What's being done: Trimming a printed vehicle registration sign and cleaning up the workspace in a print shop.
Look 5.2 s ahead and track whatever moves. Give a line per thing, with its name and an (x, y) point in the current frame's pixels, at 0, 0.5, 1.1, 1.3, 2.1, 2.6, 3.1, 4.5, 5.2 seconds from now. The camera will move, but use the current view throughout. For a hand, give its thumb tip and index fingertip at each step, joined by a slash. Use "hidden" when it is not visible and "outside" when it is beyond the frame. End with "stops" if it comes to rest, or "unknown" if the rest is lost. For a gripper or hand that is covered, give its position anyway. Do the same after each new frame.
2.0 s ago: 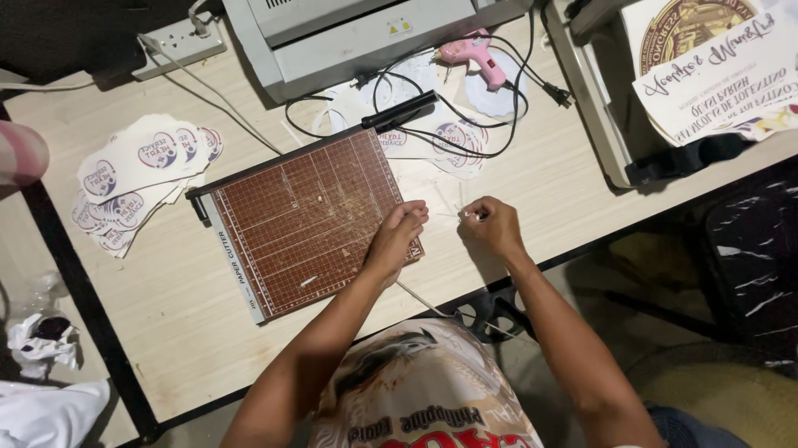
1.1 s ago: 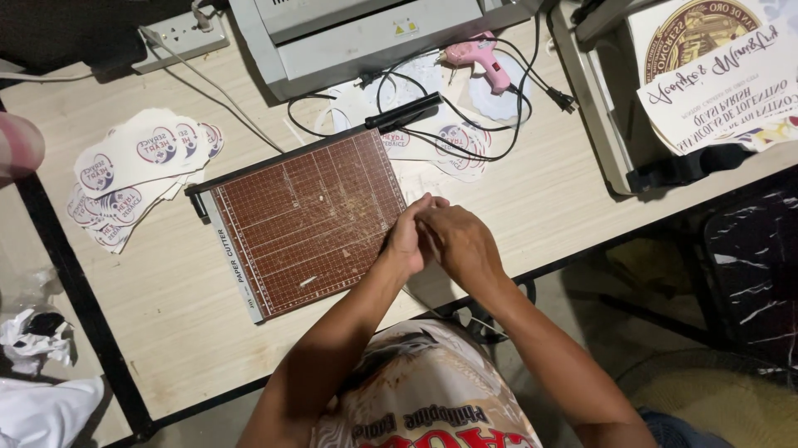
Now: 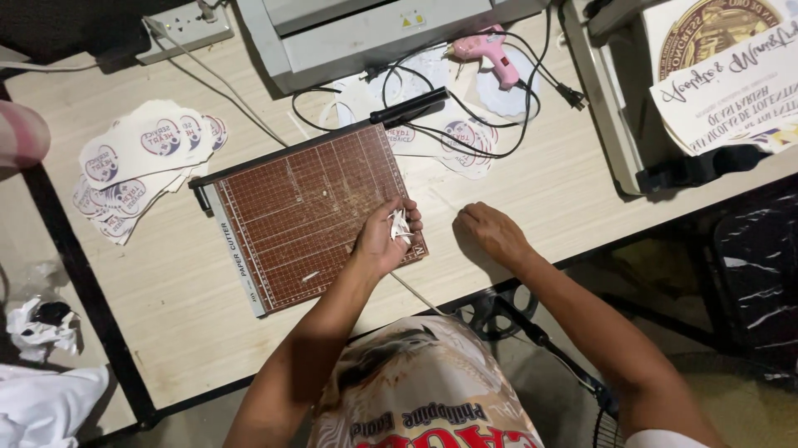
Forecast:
bunch of white paper scraps: (400, 227) (421, 233) (399, 226) (399, 229) (392, 240) (298, 283) hidden hidden hidden
left hand: (394, 198)/(409, 208) (420, 207)/(436, 212) (400, 197)/(411, 210) (399, 201)/(409, 215) (392, 213)/(405, 221) (284, 249)/(293, 264) (71, 291)/(107, 291) (35, 298)/(30, 307) (148, 291)/(148, 281)
right hand: (473, 227)/(459, 214) (461, 218)/(461, 212) (493, 225)/(462, 203) (479, 224)/(462, 213) (401, 252)/(393, 239) (293, 282)/(294, 276) (255, 304)/(259, 300) (246, 316)/(251, 311) (394, 217)/(415, 194)

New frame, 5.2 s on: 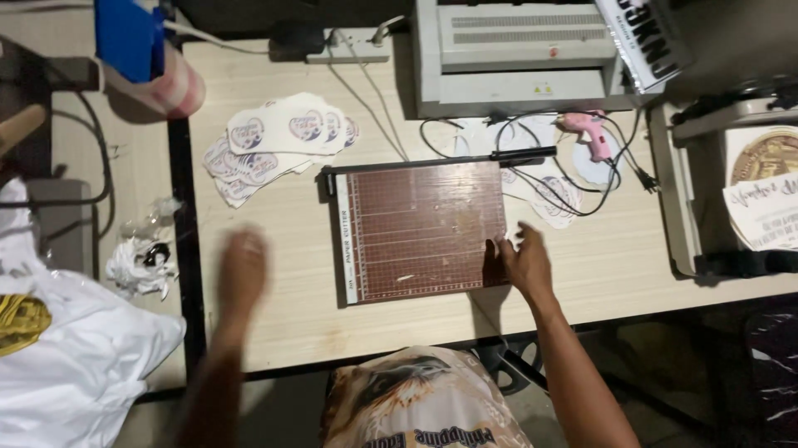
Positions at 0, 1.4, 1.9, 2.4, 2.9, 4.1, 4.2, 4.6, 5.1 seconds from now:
brown gridded paper cutter: (421, 231) (498, 62) (520, 34) (533, 36) (521, 44) (523, 37) stops
printed vehicle registration sign: (640, 37) (642, 23) (697, 39) outside (681, 6) (571, 30) (569, 28) (557, 27) (556, 29)
left hand: (257, 242)/(254, 234) (434, 107)/(426, 72) (458, 63)/(451, 30) (478, 63)/(473, 34) (473, 66)/(469, 40) (471, 60)/(451, 40) (472, 59)/(455, 38) (475, 56)/(453, 37) (475, 58)/(445, 42)
right hand: (500, 235)/(521, 221) (663, 41)/(709, 21) (727, 60)/(743, 65) outside (727, 37)/(730, 30) (611, 36)/(611, 29) (609, 34)/(609, 28) (589, 32)/(595, 29) (594, 33)/(603, 26)

